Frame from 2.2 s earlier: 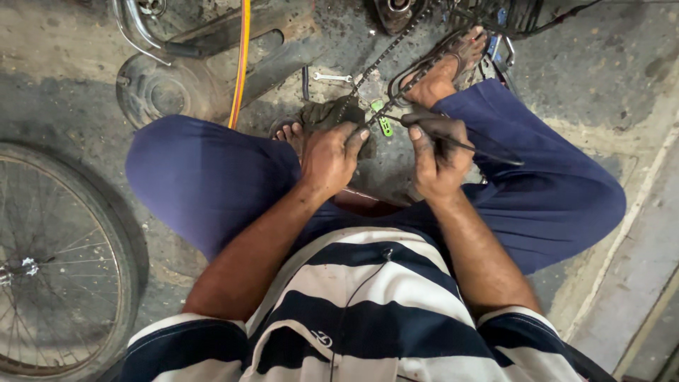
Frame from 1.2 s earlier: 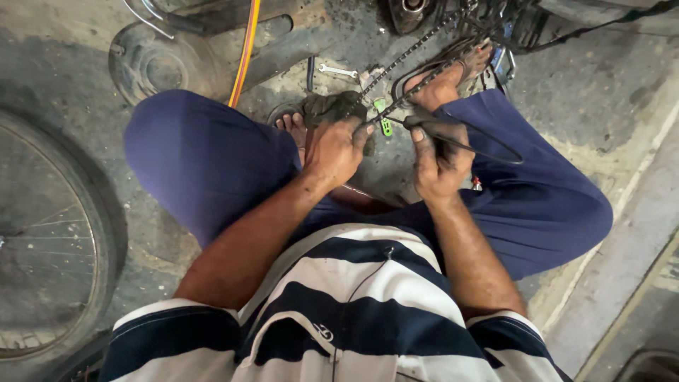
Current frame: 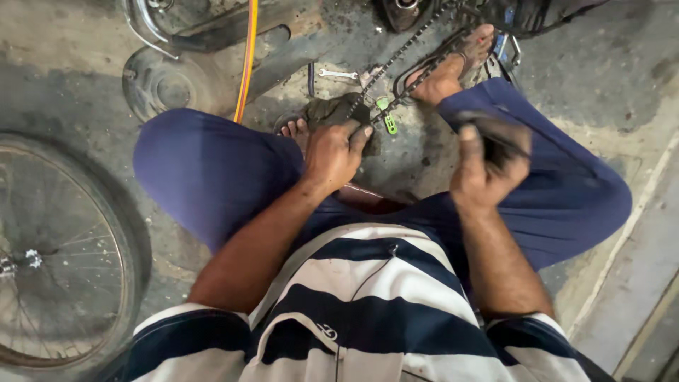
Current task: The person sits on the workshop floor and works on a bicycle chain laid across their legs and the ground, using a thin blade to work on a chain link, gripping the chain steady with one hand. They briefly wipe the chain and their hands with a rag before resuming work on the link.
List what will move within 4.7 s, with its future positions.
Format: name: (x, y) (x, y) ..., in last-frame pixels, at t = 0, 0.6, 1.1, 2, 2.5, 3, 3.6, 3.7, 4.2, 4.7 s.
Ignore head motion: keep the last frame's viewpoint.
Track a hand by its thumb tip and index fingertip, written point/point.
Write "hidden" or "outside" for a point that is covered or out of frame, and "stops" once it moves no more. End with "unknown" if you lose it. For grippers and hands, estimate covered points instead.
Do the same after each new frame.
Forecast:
black bicycle chain: (403, 94) (412, 99) (414, 94) (408, 80) (390, 60) (401, 86) (401, 90) (402, 90) (402, 89) (412, 99)
thin U-shaped metal blade tool: (525, 154) (443, 144) (450, 146) (415, 162) (470, 157) (462, 157) (477, 118) (462, 162) (455, 159) (477, 139)
left hand: (370, 130)/(360, 133) (374, 133)/(365, 137) (379, 133)/(373, 122) (364, 133)/(361, 125) (366, 123)/(362, 114) (368, 125)/(367, 118) (369, 130)/(368, 122) stops
right hand: (462, 128)/(472, 129) (411, 126)/(419, 125) (405, 131)/(407, 127) (390, 137)/(392, 126) (414, 138)/(418, 135) (409, 131)/(415, 132) (420, 116)/(428, 113) (415, 129)/(423, 126) (401, 137)/(406, 134) (417, 125)/(424, 124)

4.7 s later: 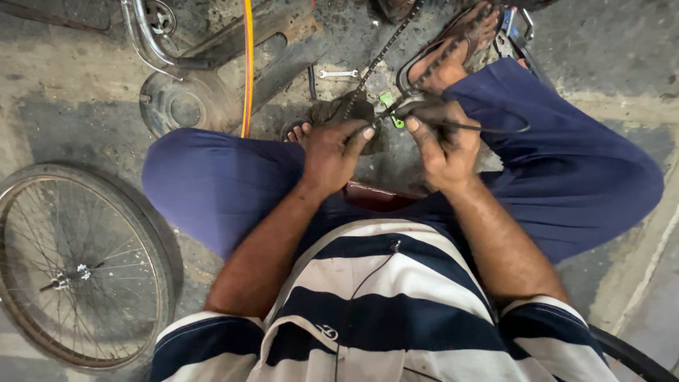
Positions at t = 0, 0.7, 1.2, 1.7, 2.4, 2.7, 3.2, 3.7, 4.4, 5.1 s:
black bicycle chain: (408, 92) (405, 93) (404, 89) (409, 91) (415, 93) (408, 83) (400, 96) (398, 76) (393, 75) (391, 78)
thin U-shaped metal blade tool: (475, 128) (482, 117) (477, 141) (442, 165) (460, 115) (475, 147) (473, 158) (491, 117) (475, 127) (475, 140)
left hand: (369, 133)/(366, 124) (370, 130)/(368, 122) (372, 129)/(369, 121) (377, 135)/(375, 125) (373, 131)/(369, 123) (373, 130)/(370, 119) (371, 139)/(370, 128) (365, 126)/(362, 116) (360, 124)/(356, 118) (358, 122)/(358, 118)
right hand: (411, 120)/(418, 118) (418, 117)/(425, 115) (415, 128)/(420, 125) (398, 140)/(403, 137) (419, 118)/(431, 116) (414, 133)/(418, 128) (412, 140)/(416, 135) (425, 116)/(432, 110) (412, 119)/(417, 113) (415, 127)/(424, 120)

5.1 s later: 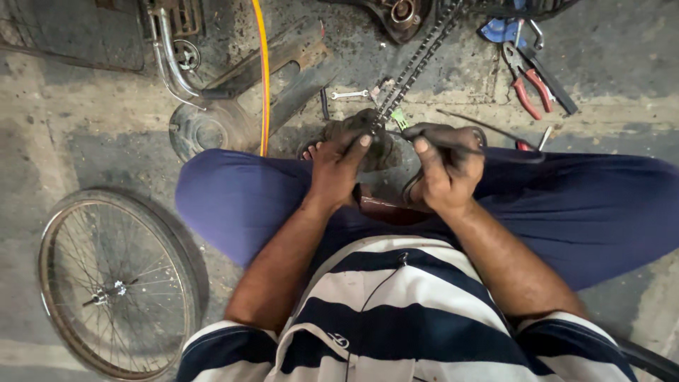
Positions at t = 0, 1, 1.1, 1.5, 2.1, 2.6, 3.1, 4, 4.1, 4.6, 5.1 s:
thin U-shaped metal blade tool: (481, 154) (460, 155) (473, 144) (491, 181) (454, 125) (460, 119) (455, 124) (483, 167) (476, 183) (538, 172) (505, 152)
left hand: (367, 141)/(368, 136) (367, 145)/(371, 136) (370, 145)/(372, 137) (367, 142)/(367, 135) (370, 143)/(374, 138) (374, 145)/(376, 131) (376, 146)/(377, 130) (376, 145)/(379, 130) (378, 146)/(381, 133) (373, 144)/(374, 138) (380, 141)/(383, 125)
right hand: (421, 144)/(429, 137) (407, 145)/(412, 142) (413, 143)/(419, 139) (426, 160)/(436, 155) (430, 124)/(437, 122) (435, 120)/(441, 118) (433, 125)/(439, 122) (422, 148)/(431, 145) (416, 156)/(421, 156) (478, 135)/(489, 131) (441, 140)/(452, 135)

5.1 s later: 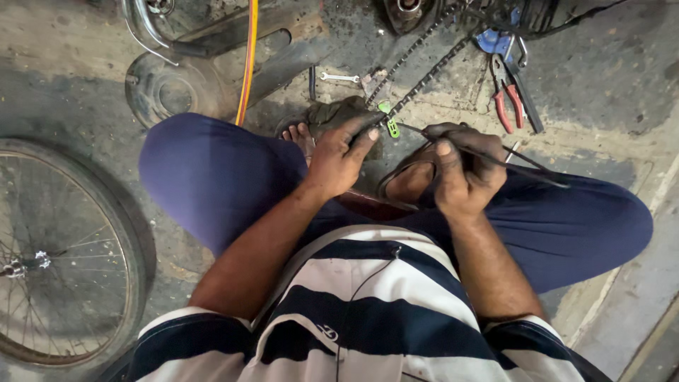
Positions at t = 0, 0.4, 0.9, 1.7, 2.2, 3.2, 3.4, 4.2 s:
black bicycle chain: (412, 93) (425, 100) (415, 101) (416, 105) (426, 109) (417, 103) (420, 104) (424, 108)
thin U-shaped metal blade tool: (502, 163) (427, 161) (466, 183) (461, 183) (418, 181) (470, 181) (464, 179) (485, 114)
left hand: (376, 133)/(380, 117) (376, 145)/(380, 123) (377, 141)/(369, 132) (381, 147)/(370, 137) (388, 153)/(377, 143) (383, 147)/(375, 139) (382, 146)/(372, 140) (384, 145)/(378, 135)
right hand: (442, 142)/(453, 138) (398, 149)/(389, 139) (415, 147)/(422, 147) (409, 148)/(416, 148) (400, 166)/(389, 149) (419, 151)/(424, 150) (417, 151)/(422, 148) (437, 116)/(446, 112)

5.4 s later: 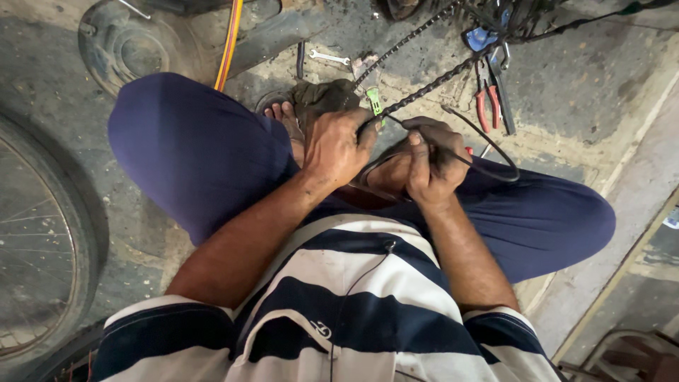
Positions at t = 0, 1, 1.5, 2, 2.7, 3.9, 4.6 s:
thin U-shaped metal blade tool: (470, 163) (486, 155) (466, 157) (465, 167) (461, 178) (484, 141) (472, 159)
right hand: (416, 135)/(423, 130) (430, 132)/(437, 130) (414, 130)/(423, 128) (411, 139)/(419, 137) (417, 143)/(422, 138) (428, 121)/(436, 119) (423, 136)/(433, 133)

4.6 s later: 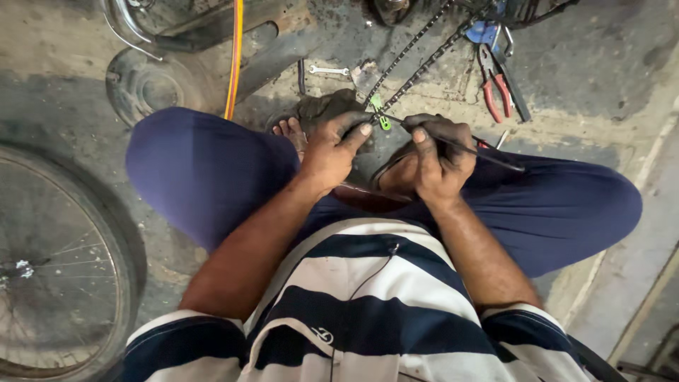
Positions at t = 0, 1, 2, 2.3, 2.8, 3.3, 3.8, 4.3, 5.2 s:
black bicycle chain: (404, 89) (408, 97) (406, 95) (406, 94) (416, 100) (408, 96) (414, 98) (410, 97) (405, 98)
thin U-shaped metal blade tool: (472, 151) (422, 157) (464, 178) (468, 163) (440, 161) (450, 157) (459, 139) (478, 144) (483, 136)
right hand: (420, 133)/(429, 130) (389, 142)/(390, 135) (414, 139)/(422, 139) (408, 139)/(414, 137) (399, 140)/(400, 132) (406, 136)/(411, 134) (408, 125)/(409, 121) (424, 130)/(429, 127) (431, 131)/(440, 130)

